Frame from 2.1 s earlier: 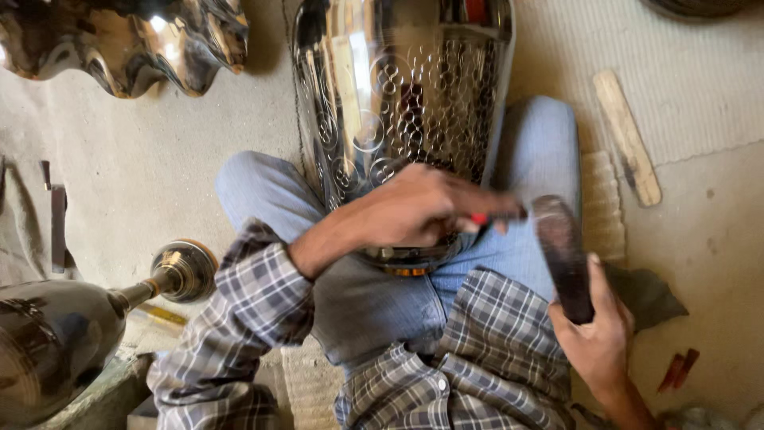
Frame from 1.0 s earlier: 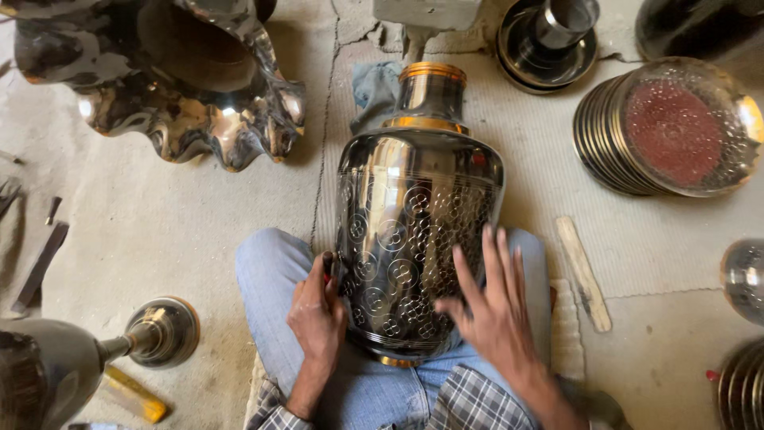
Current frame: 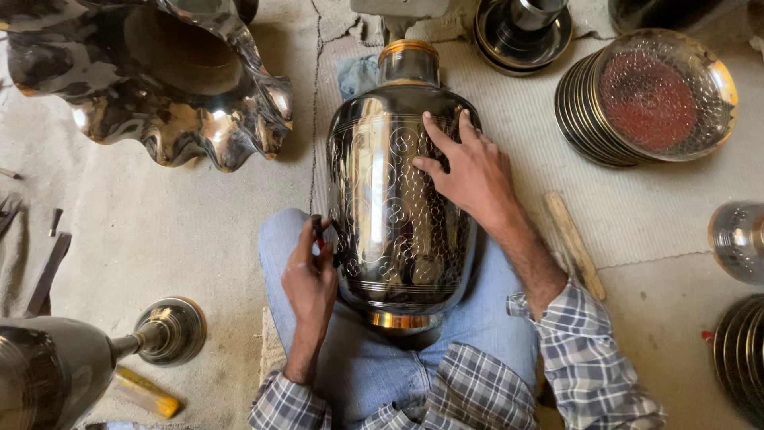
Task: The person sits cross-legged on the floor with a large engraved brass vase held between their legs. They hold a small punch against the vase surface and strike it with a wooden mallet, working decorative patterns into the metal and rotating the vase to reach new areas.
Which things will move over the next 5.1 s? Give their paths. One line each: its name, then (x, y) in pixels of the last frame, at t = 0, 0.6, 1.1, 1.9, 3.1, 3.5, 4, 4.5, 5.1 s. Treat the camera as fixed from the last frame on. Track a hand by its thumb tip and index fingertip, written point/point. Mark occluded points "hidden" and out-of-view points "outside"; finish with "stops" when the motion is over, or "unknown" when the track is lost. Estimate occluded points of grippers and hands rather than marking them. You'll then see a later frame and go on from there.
small metal punch with red band: (318, 235) (373, 257) (428, 240) (438, 249) hidden (421, 254) (446, 265) (460, 280) (358, 277)
dark wooden mallet stick: hidden (542, 308) (598, 291) (553, 243) (479, 248) (511, 234) (534, 276) (563, 317) (484, 291)
left hand: (326, 247)/(316, 219) (380, 268)/(371, 239) (430, 253)/(433, 213) (429, 262)/(444, 226) (407, 271)/(389, 249) (424, 262)/(424, 235) (432, 270)/(460, 244) (448, 288)/(482, 269) (376, 291)/(359, 284)
right hand: (416, 167)/(429, 119) (543, 322)/(542, 294) (574, 340)/(574, 301) (566, 294)/(581, 252) (566, 277)/(498, 238) (569, 291)/(543, 221) (570, 322)/(566, 256) (530, 355)/(560, 308) (459, 348)/(474, 308)

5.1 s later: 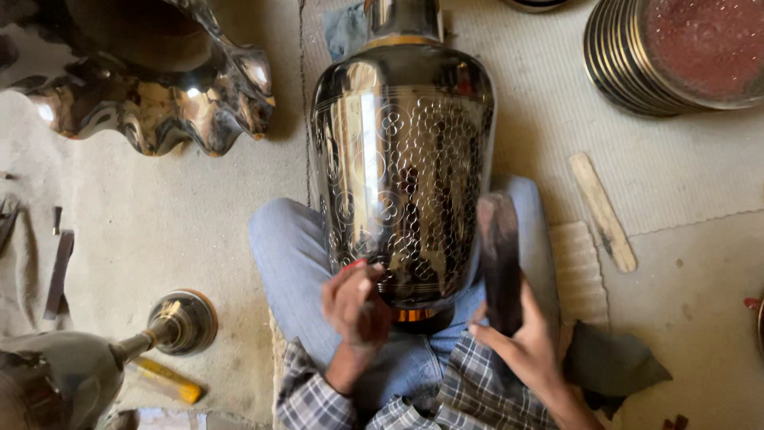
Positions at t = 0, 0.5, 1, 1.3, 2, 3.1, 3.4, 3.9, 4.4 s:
large engraved brass vase: (403, 165) (404, 127) stops
small metal punch with red band: (362, 264) (363, 224) (368, 199) (328, 192) (340, 171) (415, 200) (453, 201) (451, 191) (461, 205)
dark wooden mallet stick: (500, 265) (507, 198) (654, 256) (600, 240) (667, 255) (656, 308) (608, 301) (601, 295) (661, 292)
left hand: (383, 276)/(363, 274) (383, 223)/(383, 213) (382, 206)/(373, 188) (348, 192)/(331, 176) (333, 158)/(326, 143) (424, 213)/(422, 176) (449, 215)/(473, 181) (450, 208)/(467, 165) (450, 214)/(486, 182)
right hand: (474, 324)/(490, 283) (474, 233)/(496, 191) (537, 275)/(576, 237) (530, 287)/(561, 251) (559, 284)/(601, 257) (549, 308)/(573, 294) (534, 352)/(556, 322) (540, 343)/(566, 318) (591, 291)/(663, 259)

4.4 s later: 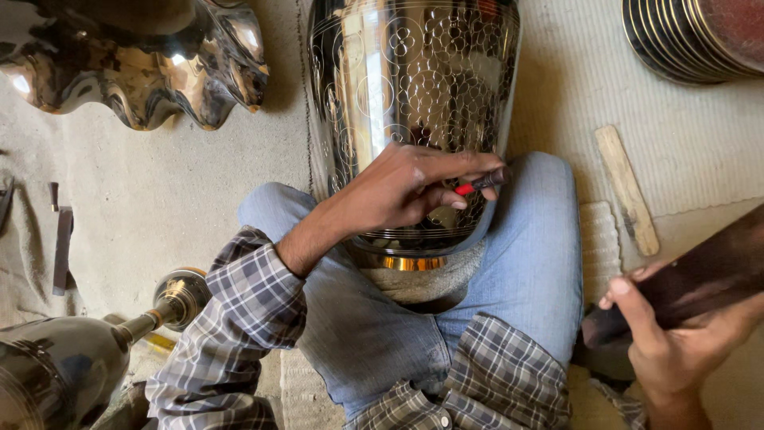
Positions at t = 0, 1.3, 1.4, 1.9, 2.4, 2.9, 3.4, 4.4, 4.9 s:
small metal punch with red band: (473, 186) (424, 185) (426, 181) (407, 194) (419, 194) (459, 195) (477, 219) (483, 231) (473, 226)
dark wooden mallet stick: (686, 283) (525, 170) (518, 147) (498, 158) (528, 171) (592, 172) (574, 254) (595, 270) (537, 255)
left hand: (460, 195)/(502, 162) (434, 192)/(418, 154) (434, 191)/(411, 153) (418, 196)/(389, 167) (431, 196)/(413, 162) (453, 208)/(472, 171) (460, 222)/(504, 205) (469, 240)/(514, 225) (461, 221)/(500, 215)
right hand: (608, 278)/(693, 248) (598, 202)/(578, 116) (601, 191)/(569, 109) (625, 200)/(518, 140) (622, 208)/(564, 133) (606, 255)/(602, 171) (554, 299)/(592, 258) (541, 312)/(599, 285) (538, 302)/(589, 274)

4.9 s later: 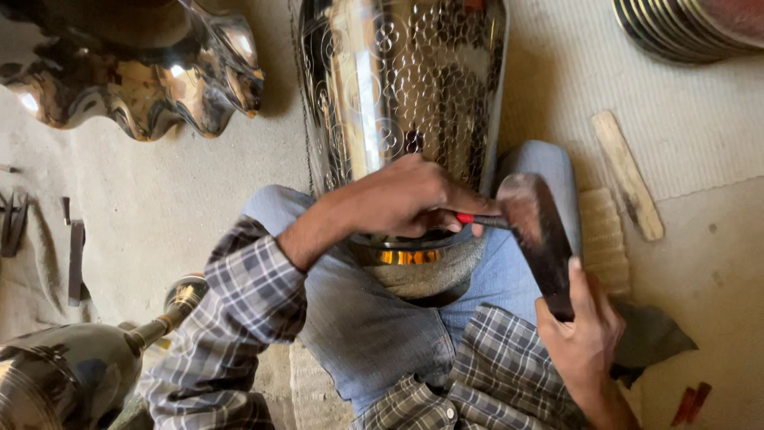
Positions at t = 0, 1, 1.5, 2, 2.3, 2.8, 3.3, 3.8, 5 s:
small metal punch with red band: (473, 219) (430, 192) (463, 205) (479, 209) (477, 217) (401, 201) (414, 202) (426, 202) (481, 213)
dark wooden mallet stick: (540, 246) (525, 185) (594, 216) (586, 256) (557, 253) (536, 221) (482, 222) (526, 178) (559, 250)
left hand: (461, 215)/(499, 206) (430, 199)/(430, 168) (449, 215)/(480, 191) (468, 225)/(500, 197) (467, 230)/(506, 212) (418, 207)/(394, 179) (418, 237)/(371, 215) (426, 208)/(420, 189) (463, 219)/(507, 204)
right hand: (543, 293)/(592, 261) (598, 234)/(560, 165) (564, 277)/(603, 210) (556, 311)/(609, 256) (564, 302)/(615, 258) (575, 259)/(577, 214) (592, 232)/(503, 210) (623, 234)/(568, 166) (558, 297)/(623, 239)

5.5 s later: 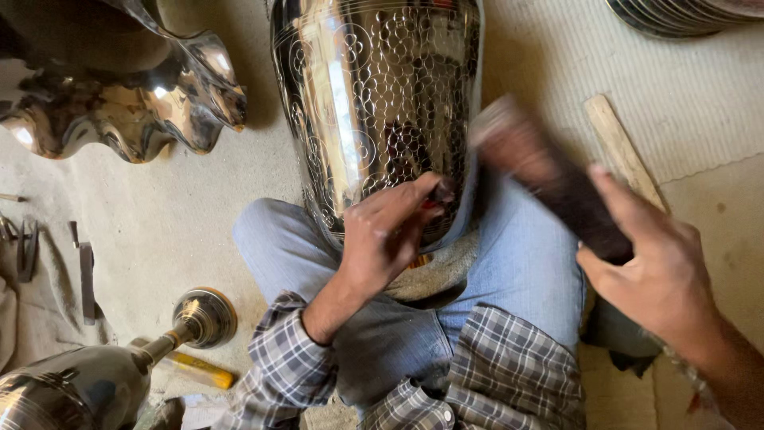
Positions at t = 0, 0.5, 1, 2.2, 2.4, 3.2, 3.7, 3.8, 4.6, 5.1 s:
small metal punch with red band: (433, 201) (395, 206) (445, 197) (473, 221) (467, 214) (477, 206) (470, 206) (464, 198) (414, 195) (413, 188)
dark wooden mallet stick: (553, 182) (597, 127) (530, 199) (558, 248) (556, 246) (633, 250) (552, 234) (589, 208) (513, 163) (487, 182)
left hand: (427, 201)/(437, 181) (415, 209)/(398, 194) (441, 200)/(451, 179) (451, 226)/(497, 216) (440, 219)/(484, 206) (459, 216)/(502, 198) (442, 208)/(487, 194) (445, 207)/(478, 185) (411, 203)/(410, 172) (407, 211)/(393, 196)
right hand: (579, 241)/(597, 165) (585, 218)/(627, 127) (584, 247)/(587, 170) (553, 296)/(589, 247) (557, 298)/(591, 245) (565, 291)/(650, 237) (564, 286)/(597, 238) (574, 270)/(605, 212) (583, 211)/(548, 138) (595, 216)/(525, 169)

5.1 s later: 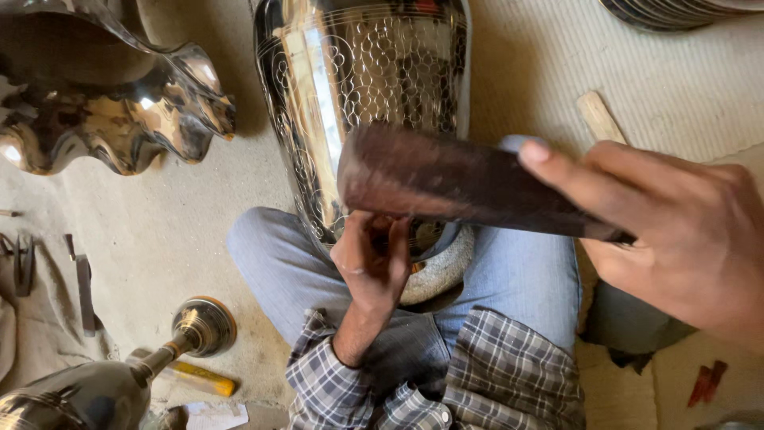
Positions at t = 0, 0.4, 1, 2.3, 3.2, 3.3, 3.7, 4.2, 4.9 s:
small metal punch with red band: (406, 192) (406, 186) (455, 201) (467, 216) (401, 195) (405, 196) (312, 201) (425, 175) (448, 182)
dark wooden mallet stick: (480, 185) (636, 217) (663, 297) (630, 247) (607, 94) (704, 86) (548, 184) (667, 235) (734, 292)
left hand: (401, 214)/(386, 201) (413, 194)/(406, 163) (432, 203)/(477, 186) (451, 223)/(496, 208) (415, 200)/(404, 174) (413, 203)/(403, 180) (336, 198)/(311, 183) (429, 193)/(430, 144) (448, 200)/(461, 150)
right hand: (589, 216)/(517, 172) (542, 257)/(561, 229) (587, 287)/(708, 255) (546, 287)/(625, 248) (650, 174)/(605, 142) (672, 172)/(627, 165) (577, 227)/(600, 169) (584, 277)/(613, 263) (668, 263)/(699, 272)

